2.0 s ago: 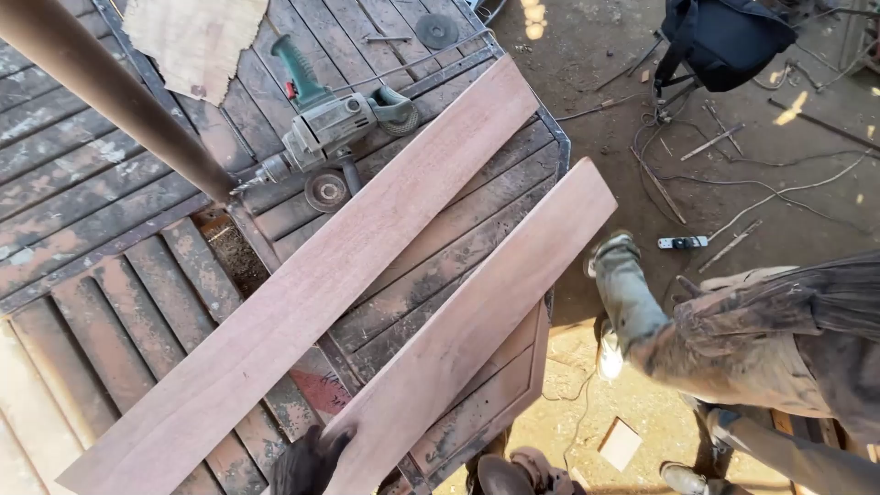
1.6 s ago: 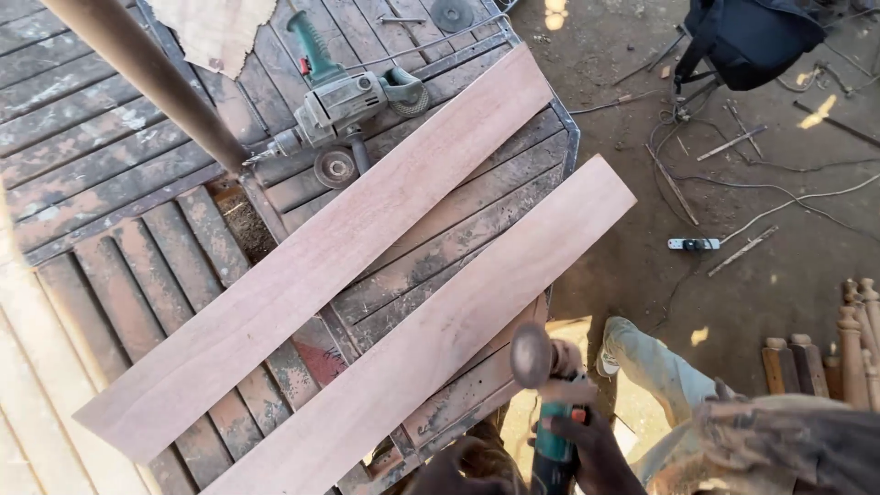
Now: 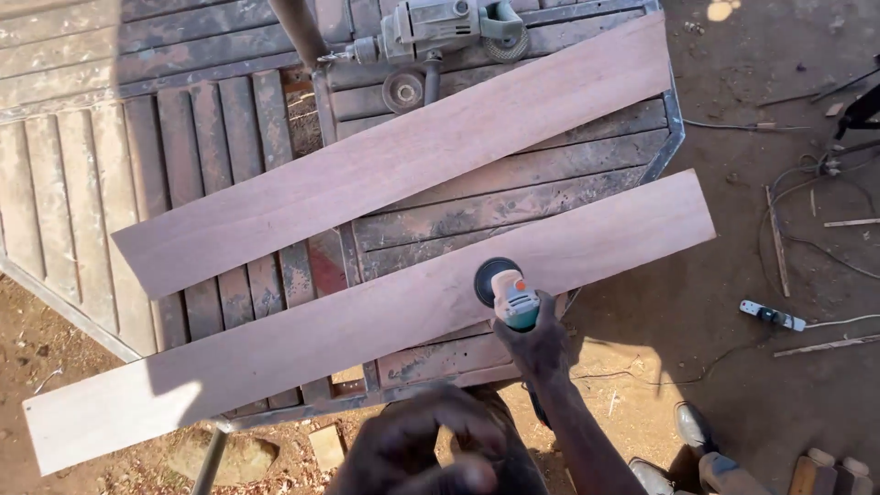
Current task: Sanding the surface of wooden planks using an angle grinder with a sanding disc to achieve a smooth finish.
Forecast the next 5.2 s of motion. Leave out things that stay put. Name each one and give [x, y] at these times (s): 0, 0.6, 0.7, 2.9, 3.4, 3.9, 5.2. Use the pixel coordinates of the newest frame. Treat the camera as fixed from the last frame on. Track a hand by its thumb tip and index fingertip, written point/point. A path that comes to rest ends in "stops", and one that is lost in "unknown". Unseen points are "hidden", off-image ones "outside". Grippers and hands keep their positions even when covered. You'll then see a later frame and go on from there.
teal and grey angle grinder with sanding disc: [518, 309] [568, 261] [583, 259] [728, 229] [613, 273] [637, 273] [704, 195]
long pale wooden plank with square ends: [385, 316] [382, 312] [378, 314] hidden hidden [375, 309] [396, 299]
left hand: [455, 385]/[459, 381] [415, 321]/[326, 314] [415, 321]/[326, 314] unknown
right hand: [495, 320]/[534, 292] [550, 277]/[587, 250] [563, 274]/[601, 249] [703, 232]/[744, 229] [594, 284]/[622, 264] [611, 284]/[650, 265] [681, 204]/[718, 193]

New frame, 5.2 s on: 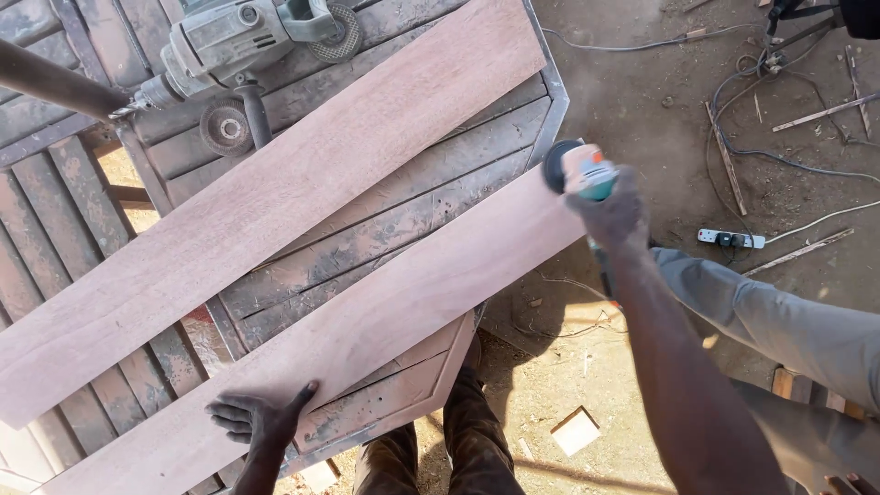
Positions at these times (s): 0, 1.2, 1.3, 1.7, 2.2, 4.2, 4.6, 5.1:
teal and grey angle grinder with sanding disc: [591, 182] [628, 227] [613, 231] [350, 352] [438, 267] [397, 316] [318, 373] [455, 301]
long pale wooden plank with square ends: [296, 364] [302, 365] [293, 368] [262, 391] [254, 394] [261, 399] [257, 387] [283, 372]
left hand: [318, 382]/[218, 401] [315, 387]/[217, 403] [318, 385]/[220, 400] [290, 411]/[202, 410] [286, 420]/[190, 428] outside [126, 471]/outside [284, 403]/[188, 400]
right hand: [568, 198]/[608, 174] [597, 239]/[644, 223] [585, 247]/[627, 226] [342, 378]/[365, 337] [415, 288]/[457, 248] [366, 326]/[414, 297] [312, 393]/[336, 347] [425, 322]/[466, 293]

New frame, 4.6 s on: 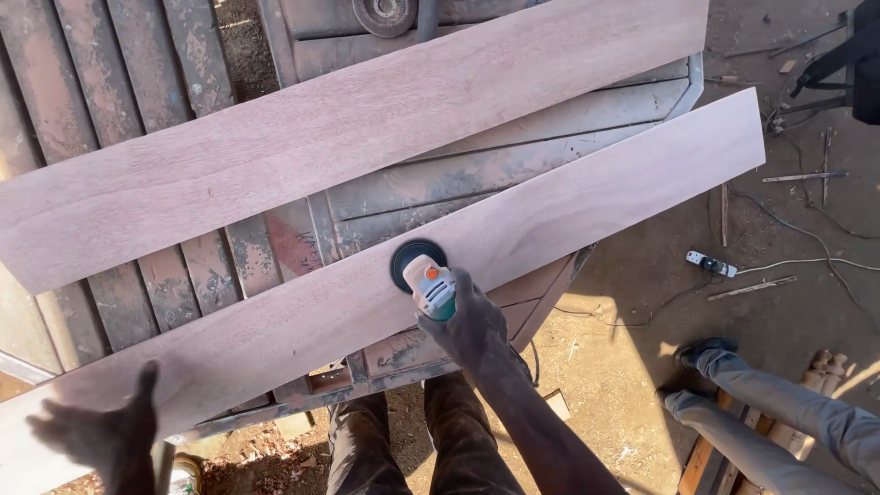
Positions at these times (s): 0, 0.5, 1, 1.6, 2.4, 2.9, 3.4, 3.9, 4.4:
teal and grey angle grinder with sanding disc: [435, 293] [586, 248] [667, 223] [610, 235] [369, 331] [260, 350] [358, 313] [488, 275] [516, 268]
long pale wooden plank with square ends: [364, 296] [392, 286] [406, 271] [409, 274] [414, 280] [415, 276] [443, 258] [457, 247] [457, 251]
left hand: [171, 367]/[96, 396] [399, 316]/[285, 295] [400, 317]/[286, 293] [395, 325]/[280, 295] [117, 429]/[10, 473] [69, 454]/[19, 477] [163, 422]/[113, 440] [151, 423]/[108, 447] [146, 426]/[108, 445]
right hand: [428, 311]/[456, 270] [556, 261]/[592, 243] [632, 232]/[670, 227] [586, 253]/[625, 230] [350, 361]/[386, 316] [251, 383]/[283, 330] [338, 344]/[380, 297] [452, 297]/[503, 271] [480, 285]/[528, 262]

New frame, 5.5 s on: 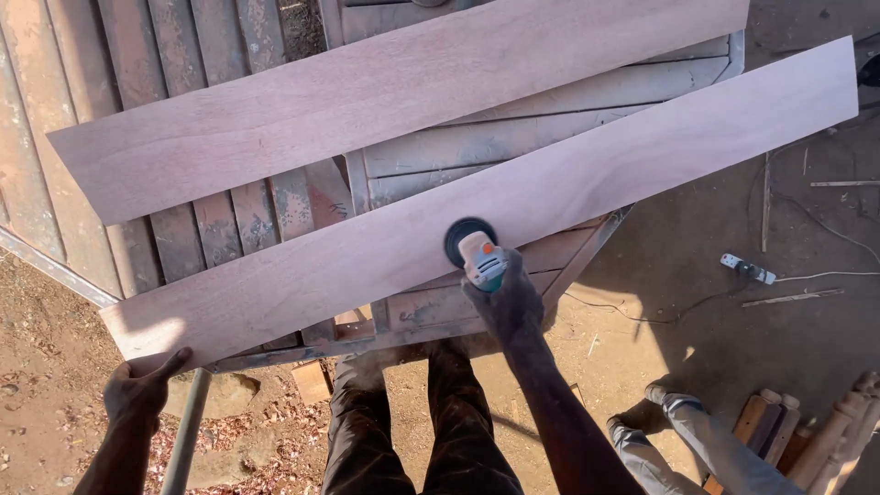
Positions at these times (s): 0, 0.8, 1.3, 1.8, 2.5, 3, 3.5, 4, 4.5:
teal and grey angle grinder with sanding disc: [484, 264] [612, 220] [401, 251] [429, 238] [383, 252] [229, 303] [133, 326] [164, 320] [318, 276]
long pale wooden plank with square ends: [488, 213] [483, 216] [503, 207] [503, 214] [442, 235] [395, 255] [368, 264] [386, 252] [374, 260]
left hand: [187, 352]/[157, 367] [187, 352]/[159, 369] [189, 353]/[161, 368] [198, 350]/[168, 369] [166, 362]/[155, 360] [144, 368]/[158, 365] [182, 367]/[191, 360] [191, 355]/[199, 348] [161, 365]/[179, 339]
right hand: [468, 283]/[507, 258] [573, 229]/[620, 220] [396, 279]/[423, 240] [413, 257]/[448, 230] [358, 279]/[402, 244] [214, 331]/[250, 282] [133, 359]/[150, 310] [159, 350]/[180, 298] [289, 293]/[338, 259]

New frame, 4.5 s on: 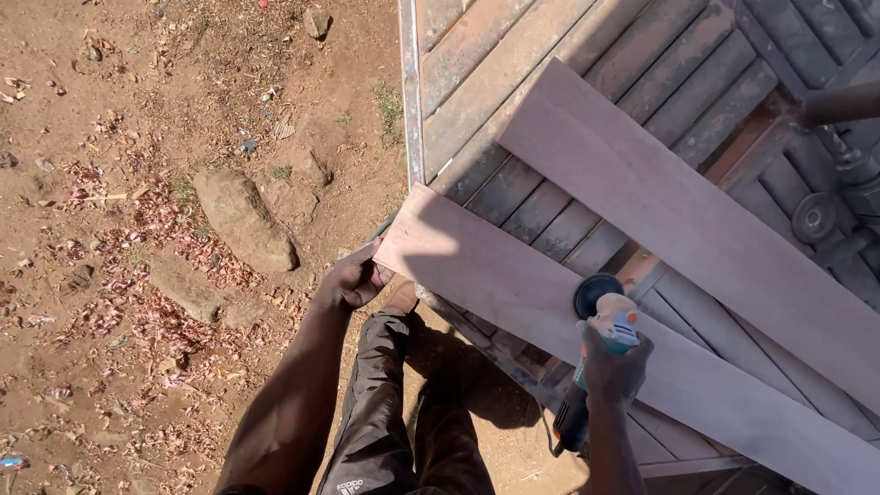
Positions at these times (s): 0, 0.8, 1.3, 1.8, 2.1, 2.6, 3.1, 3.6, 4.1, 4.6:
teal and grey angle grinder with sanding disc: [609, 334] [442, 210] [517, 296] [485, 300] [444, 264] [452, 285] [423, 256] [430, 290] [560, 363] [505, 317]
long pale wooden plank with square ends: [646, 360] [618, 350] [619, 352] [611, 340] [612, 337] [611, 336] [608, 337] [610, 334] [644, 353] [671, 371]
left hand: [381, 240]/[395, 228] [388, 238]/[402, 240] [382, 216]/[387, 217] [428, 174]/[423, 175] [428, 177]/[431, 172] [435, 175]/[424, 170] [436, 181]/[423, 176] [423, 177]/[417, 173] stops
right hand: [580, 324]/[627, 335] [421, 231]/[467, 206] [487, 310]/[537, 296] [456, 313]/[506, 297] [415, 281]/[464, 260] [429, 302]/[478, 280] [404, 275]/[448, 245] [408, 308]/[454, 284] [528, 362]/[572, 366] [486, 330]/[526, 322]

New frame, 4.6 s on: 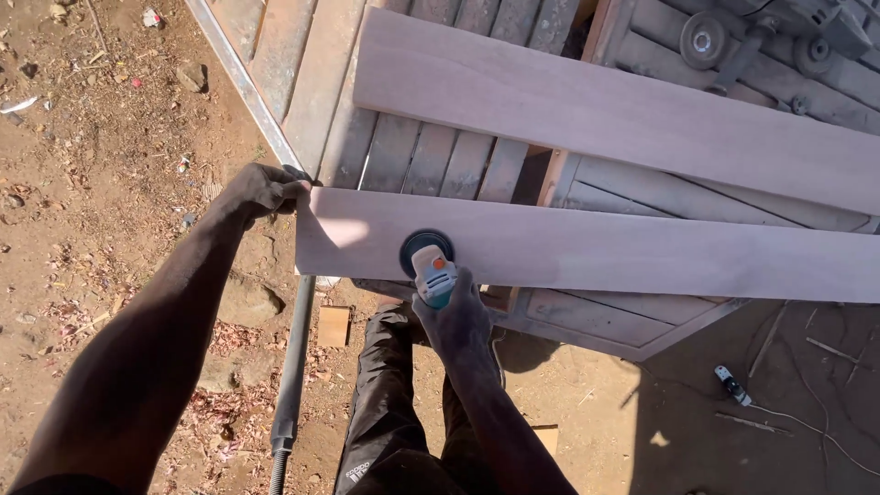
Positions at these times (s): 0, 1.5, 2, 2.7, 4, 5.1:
teal and grey angle grinder with sanding disc: [436, 278] [643, 284] [666, 288] [729, 299] [832, 276] outside
long pale wooden plank with square ends: [619, 254] [658, 253] [648, 254] [641, 249] [709, 255] [727, 258]
left hand: [309, 184]/[302, 184] [454, 237]/[385, 225] [560, 244]/[509, 207] [571, 243]/[516, 206] [697, 266]/[692, 228] [721, 265]/[715, 225]
right hand: [422, 297]/[459, 273] [628, 297]/[662, 290] [662, 305]/[689, 288] [716, 307]/[749, 304] [818, 286]/[850, 279] outside

